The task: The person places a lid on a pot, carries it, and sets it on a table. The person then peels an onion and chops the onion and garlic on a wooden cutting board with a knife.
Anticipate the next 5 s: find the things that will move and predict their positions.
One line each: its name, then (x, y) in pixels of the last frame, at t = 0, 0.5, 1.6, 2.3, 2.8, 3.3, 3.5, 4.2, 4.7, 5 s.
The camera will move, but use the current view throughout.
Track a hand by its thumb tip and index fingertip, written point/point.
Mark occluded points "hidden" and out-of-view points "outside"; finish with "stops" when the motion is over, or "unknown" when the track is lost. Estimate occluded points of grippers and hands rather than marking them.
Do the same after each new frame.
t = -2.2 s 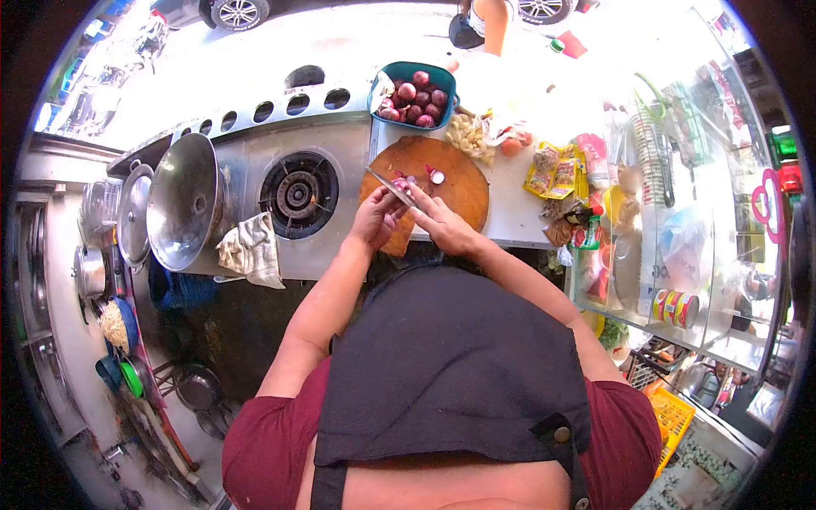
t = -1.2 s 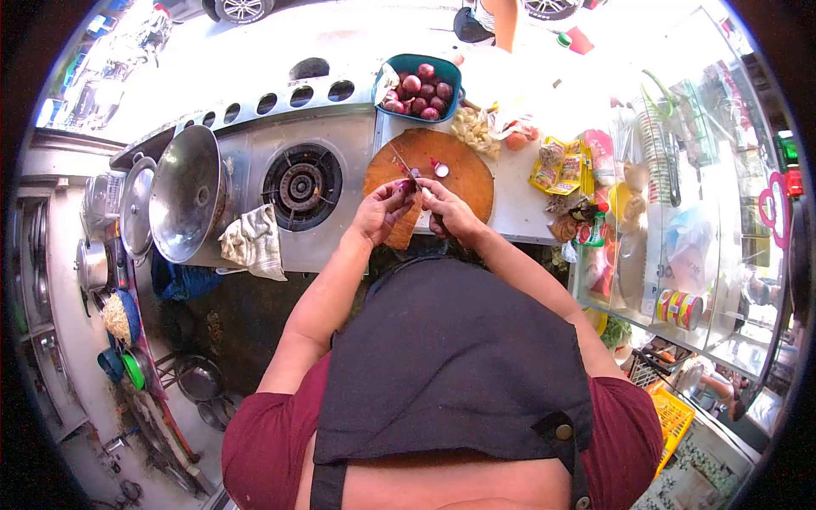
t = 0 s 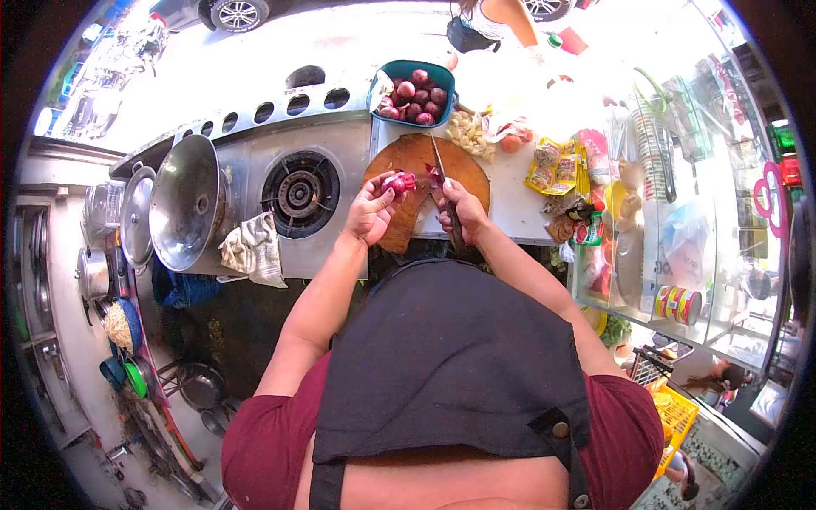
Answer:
kitchen knife with dark handle: (442, 176) (416, 176) (414, 180) (424, 170) (424, 171) (405, 185) (410, 180) (413, 187) (403, 189) (412, 177)
right hand: (444, 182)/(436, 178) (427, 192)/(414, 180) (421, 190)/(414, 177) (431, 182)/(425, 179) (429, 183)/(428, 166) (417, 199)/(415, 179) (423, 196)/(412, 185) (421, 200)/(412, 180) (412, 206)/(409, 177) (422, 186)/(412, 182)

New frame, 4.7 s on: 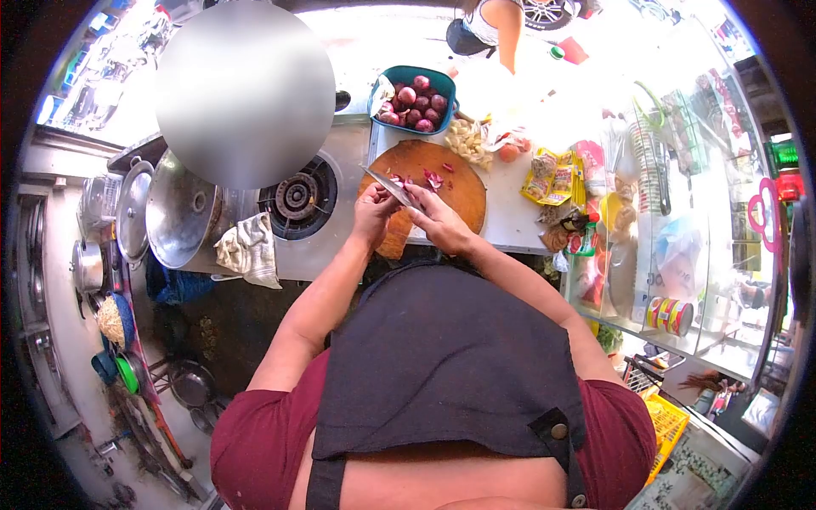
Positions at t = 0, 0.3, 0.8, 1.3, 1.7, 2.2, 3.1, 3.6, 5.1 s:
kitchen knife with dark handle: (400, 195) (410, 184) (415, 182) (404, 194) (405, 191) (419, 179) (416, 178) (468, 179) (473, 187)
small red onion: (385, 194) (399, 193) (402, 197) (391, 196) (398, 197) (403, 198) (398, 186) (378, 190) (383, 192)
handful of red onion peels: (432, 180) (432, 180) (432, 180) (432, 180) (432, 180) (432, 180) (432, 180) (432, 180) (478, 185)
left hand: (398, 192)/(397, 181) (398, 196)/(399, 184) (397, 197)/(400, 187) (395, 187)/(390, 183) (397, 192)/(396, 186) (396, 201)/(403, 188) (384, 178)/(395, 176) (372, 185)/(379, 181) (394, 194)/(390, 181)
right hand: (409, 212)/(407, 183) (419, 193)/(410, 189) (422, 193)/(413, 187) (412, 209)/(412, 184) (416, 205)/(411, 189) (426, 187)/(417, 191) (429, 191)/(416, 182) (462, 195)/(488, 180) (485, 169)/(478, 168)

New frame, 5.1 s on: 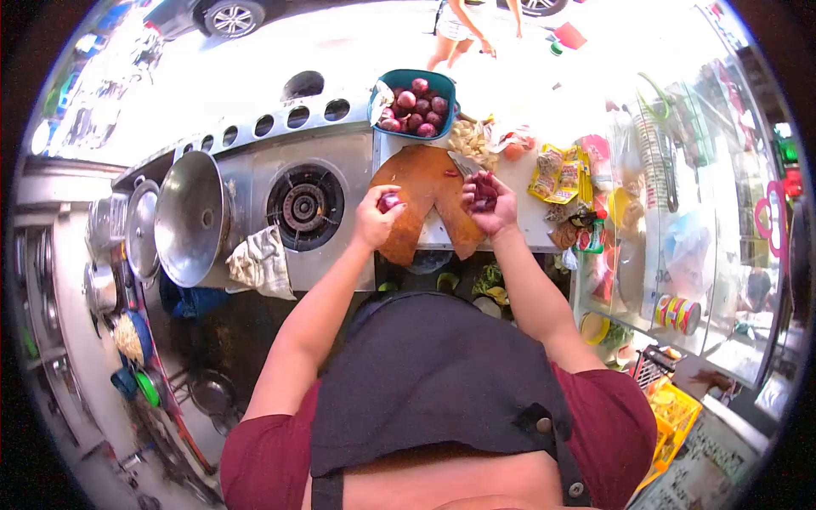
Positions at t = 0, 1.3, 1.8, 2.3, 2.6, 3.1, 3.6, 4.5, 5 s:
kitchen knife with dark handle: (467, 170) (467, 170) (467, 170) (467, 170) (467, 170) (481, 190) (457, 203) (441, 209) (418, 202)
small red onion: (389, 201) (401, 193) (401, 193) (401, 193) (401, 193) (400, 191) (411, 190) (412, 189) (405, 192)
handful of red onion peels: (483, 194) (462, 281) (439, 297) hidden hidden hidden hidden hidden hidden
left hand: (401, 203)/(396, 190) (452, 277)/(450, 273) (378, 332)/(374, 327) (347, 354)/(342, 351) (373, 316)/(369, 313) (409, 189)/(397, 186) (409, 191)/(401, 184) (411, 192)/(405, 183) (397, 191)/(397, 187)
right hand: (490, 172)/(483, 172) (439, 257)/(428, 258) (442, 271)/(435, 276) (448, 243)/(442, 241) (434, 271)/(424, 277) (491, 229)/(500, 204) (475, 229)/(472, 196) (455, 231)/(452, 205) (444, 233)/(428, 207)

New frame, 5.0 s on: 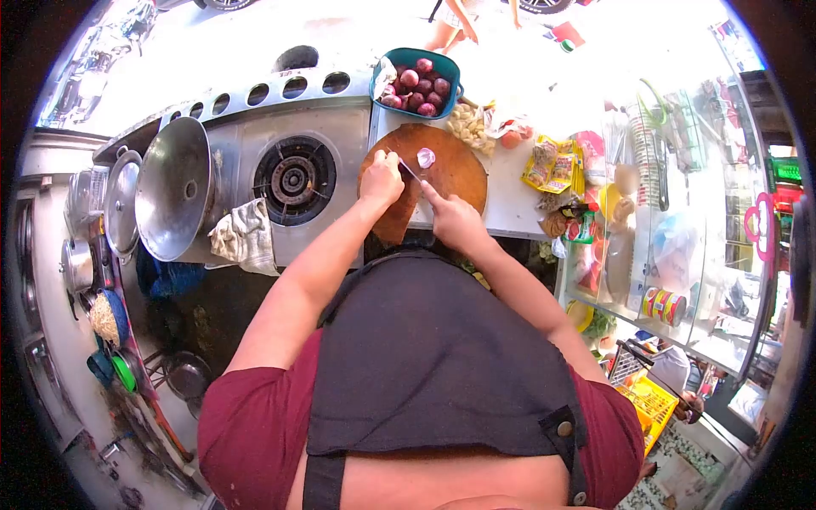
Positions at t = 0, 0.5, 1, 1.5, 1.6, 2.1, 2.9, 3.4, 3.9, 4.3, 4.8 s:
kitchen knife with dark handle: (416, 180) (413, 182) (412, 180) (409, 179) (414, 173) (418, 199) (416, 181) (412, 179) stops
small red onion: (402, 170) (399, 171) (398, 169) (392, 171) (402, 168) (421, 150) (394, 171) (400, 170) stops
left hand: (394, 168)/(394, 163) (391, 168)/(391, 165) (390, 170)/(389, 167) (385, 174)/(387, 169) (380, 163)/(380, 159) (432, 162)/(425, 143) (388, 172)/(390, 164) (394, 170)/(391, 165) (392, 169)/(390, 163) (391, 171)/(389, 167) (388, 173)/(387, 170)
right hand: (443, 212)/(428, 185) (436, 215)/(426, 190) (441, 214)/(425, 185) (435, 211)/(425, 184) (442, 211)/(433, 182) (426, 220)/(427, 195) (441, 219)/(433, 189) (442, 221)/(426, 187) (444, 221)/(427, 188) (436, 214)/(423, 188) (437, 220)/(421, 189)

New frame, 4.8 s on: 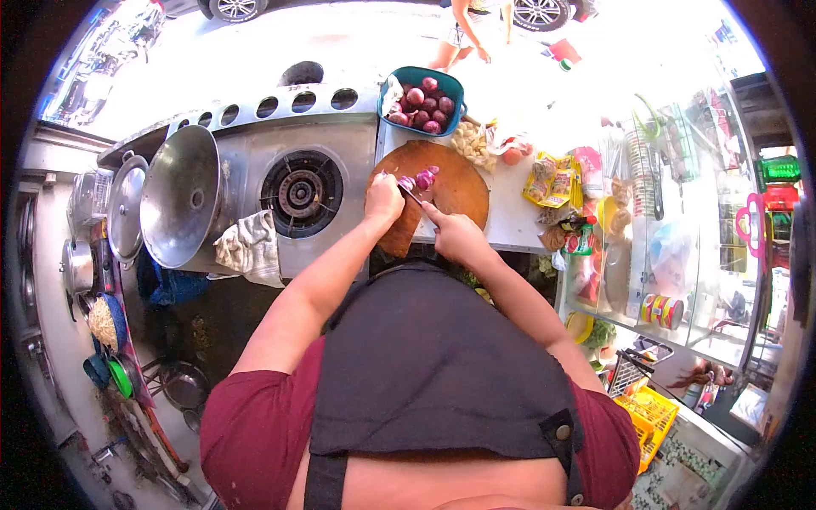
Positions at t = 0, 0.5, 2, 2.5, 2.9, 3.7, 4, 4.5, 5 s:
kitchen knife with dark handle: (414, 196) (413, 198) (494, 213) (501, 228) (498, 228) (508, 210) (476, 226) (479, 229) (491, 228)
small red onion: (407, 184) (409, 183) (426, 174) stops
garlic clove: hidden hidden hidden hidden hidden (464, 205) (464, 205) (464, 205) (473, 186)
left hand: (395, 188)/(393, 185) (396, 190)/(396, 189) (480, 159)/(480, 156) (479, 143)/(478, 139) (479, 140)/(473, 135) (398, 230)/(385, 192) (401, 231)/(374, 189) (393, 238)/(376, 200) (474, 186)/(471, 175)
right hand: (443, 233)/(428, 204) (440, 228)/(426, 202) (508, 234)/(507, 211) (516, 252)/(513, 226) (515, 254)/(511, 233) (496, 245)/(510, 223) (469, 258)/(477, 237) (490, 241)/(482, 229) (507, 243)/(496, 244)

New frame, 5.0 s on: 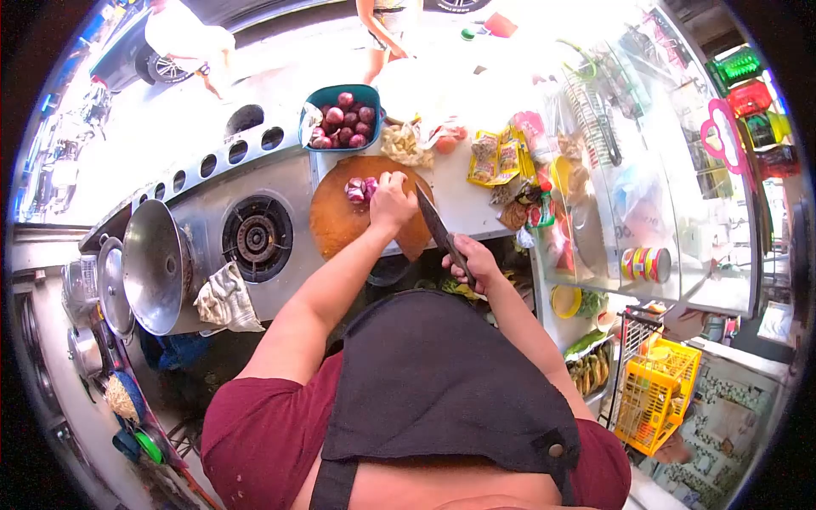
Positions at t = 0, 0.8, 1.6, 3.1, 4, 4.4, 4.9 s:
kitchen knife with dark handle: (436, 226) (440, 218) (431, 220) (436, 222) (422, 223) (416, 218) (435, 228)
garlic clove: (407, 189) (416, 196) (416, 196) (416, 196) (393, 204) stops
garlic clove: hidden hidden (408, 203) (411, 197) (388, 201) stops
left hand: (408, 187)/(404, 177) (410, 136)/(406, 133) (411, 208)/(405, 203) (408, 197)/(408, 188) (396, 220)/(397, 215) (391, 206)/(391, 200) (405, 138)/(405, 134)
right hand: (457, 236)/(447, 240) (466, 228)/(455, 236) (445, 244)/(442, 235) (459, 241)/(447, 239) (427, 251)/(428, 226) (433, 232)/(422, 222) (453, 237)/(443, 240)

